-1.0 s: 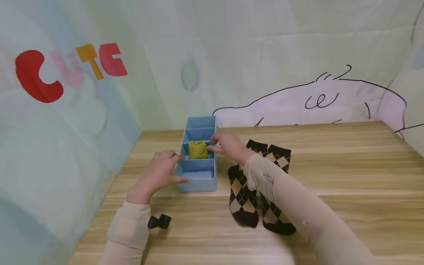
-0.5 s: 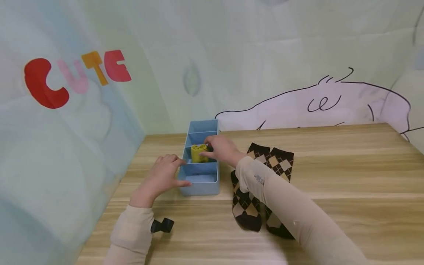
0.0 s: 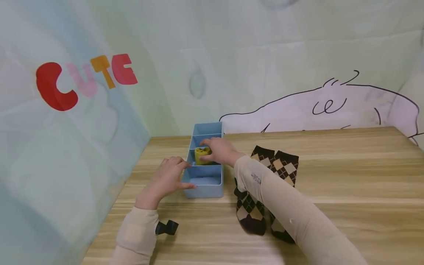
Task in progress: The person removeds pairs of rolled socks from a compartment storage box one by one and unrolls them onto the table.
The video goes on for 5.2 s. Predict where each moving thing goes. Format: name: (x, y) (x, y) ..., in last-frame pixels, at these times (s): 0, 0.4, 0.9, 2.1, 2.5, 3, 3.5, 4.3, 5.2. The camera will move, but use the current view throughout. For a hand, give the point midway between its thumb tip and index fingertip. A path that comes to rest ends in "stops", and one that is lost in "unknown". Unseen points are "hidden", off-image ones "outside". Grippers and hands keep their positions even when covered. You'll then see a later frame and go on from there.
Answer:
yellow sock with cartoon figure: (202, 155) (201, 157) (202, 156) (201, 158) (202, 157) (204, 154) (207, 152) (215, 151) (232, 156)
yellow sock with cartoon figure: (202, 155) (201, 157) (202, 156) (201, 158) (202, 157) (204, 154) (207, 152) (215, 151) (232, 156)
left hand: (186, 177) (186, 177) (186, 177) (186, 177) (186, 177) (187, 177) (187, 177) (195, 175) (207, 173)
right hand: (192, 152) (193, 155) (191, 153) (192, 154) (192, 150) (194, 145) (197, 142) (207, 141) (223, 146)

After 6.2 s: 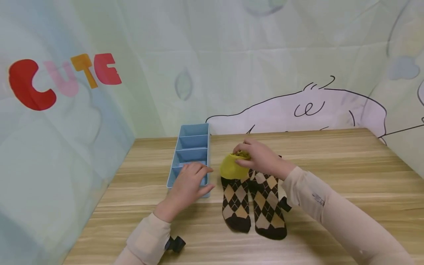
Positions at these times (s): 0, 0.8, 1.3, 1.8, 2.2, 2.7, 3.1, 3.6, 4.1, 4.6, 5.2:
yellow sock with cartoon figure: (234, 168) (248, 175) (260, 180) (273, 182) (282, 184) (287, 185) (287, 186) (287, 188) (289, 188) (295, 187) (295, 188)
yellow sock with cartoon figure: (234, 168) (248, 175) (260, 180) (273, 182) (282, 184) (287, 185) (287, 186) (287, 188) (289, 188) (295, 187) (295, 188)
left hand: (205, 178) (218, 182) (227, 185) (236, 187) (241, 189) (250, 192) (261, 189) (269, 187) (276, 188) (279, 187) (281, 186)
right hand: (226, 158) (241, 166) (253, 170) (267, 172) (275, 174) (282, 175) (283, 177) (283, 178) (284, 177) (287, 181) (291, 187)

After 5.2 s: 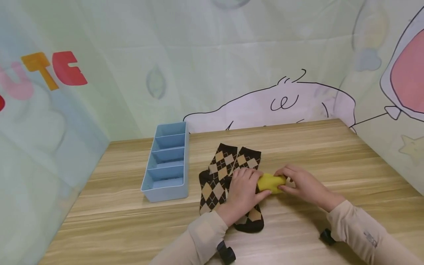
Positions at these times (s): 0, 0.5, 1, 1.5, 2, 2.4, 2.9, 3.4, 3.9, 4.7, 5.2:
yellow sock with cartoon figure: (271, 183) (271, 183) (271, 187) (273, 194) (274, 198) (273, 201) (274, 202) (273, 200) stops
yellow sock with cartoon figure: (271, 183) (271, 183) (271, 187) (273, 194) (274, 198) (273, 201) (274, 202) (273, 200) stops
left hand: (258, 181) (256, 179) (255, 179) (255, 189) (258, 202) (259, 214) (258, 220) stops
right hand: (268, 181) (267, 179) (269, 186) (269, 186) (268, 193) (267, 192) (267, 183) (267, 177) (266, 175) (264, 178) (266, 175)

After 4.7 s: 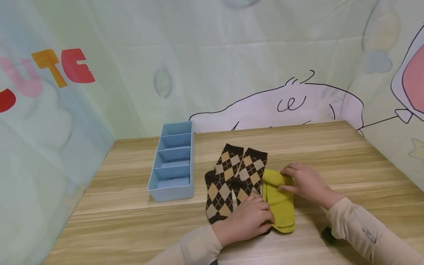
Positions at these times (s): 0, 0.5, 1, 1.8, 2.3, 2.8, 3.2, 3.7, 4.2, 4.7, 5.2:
yellow sock with cartoon figure: (280, 200) (280, 199) (280, 199) (280, 197) (280, 196) (279, 194) stops
right hand: (271, 180) (272, 176) (274, 175) (274, 166) (273, 165) (273, 165) (272, 165) (272, 163) (274, 156) (275, 153) (274, 152)

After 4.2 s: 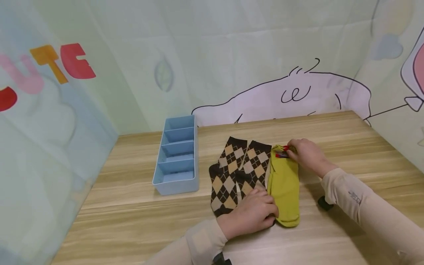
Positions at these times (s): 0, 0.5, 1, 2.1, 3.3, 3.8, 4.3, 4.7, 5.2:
yellow sock with cartoon figure: (286, 185) (286, 184) (286, 184) (286, 181) (300, 182) (312, 186) (315, 188) (315, 190) (315, 192)
left hand: (267, 215) (267, 216) (269, 216) (269, 211) (288, 216) (300, 222) (304, 225) (303, 226) (302, 228)
right hand: (278, 149) (279, 146) (278, 145) (282, 147) (292, 142) (300, 144) (303, 147) (304, 149) (303, 150)

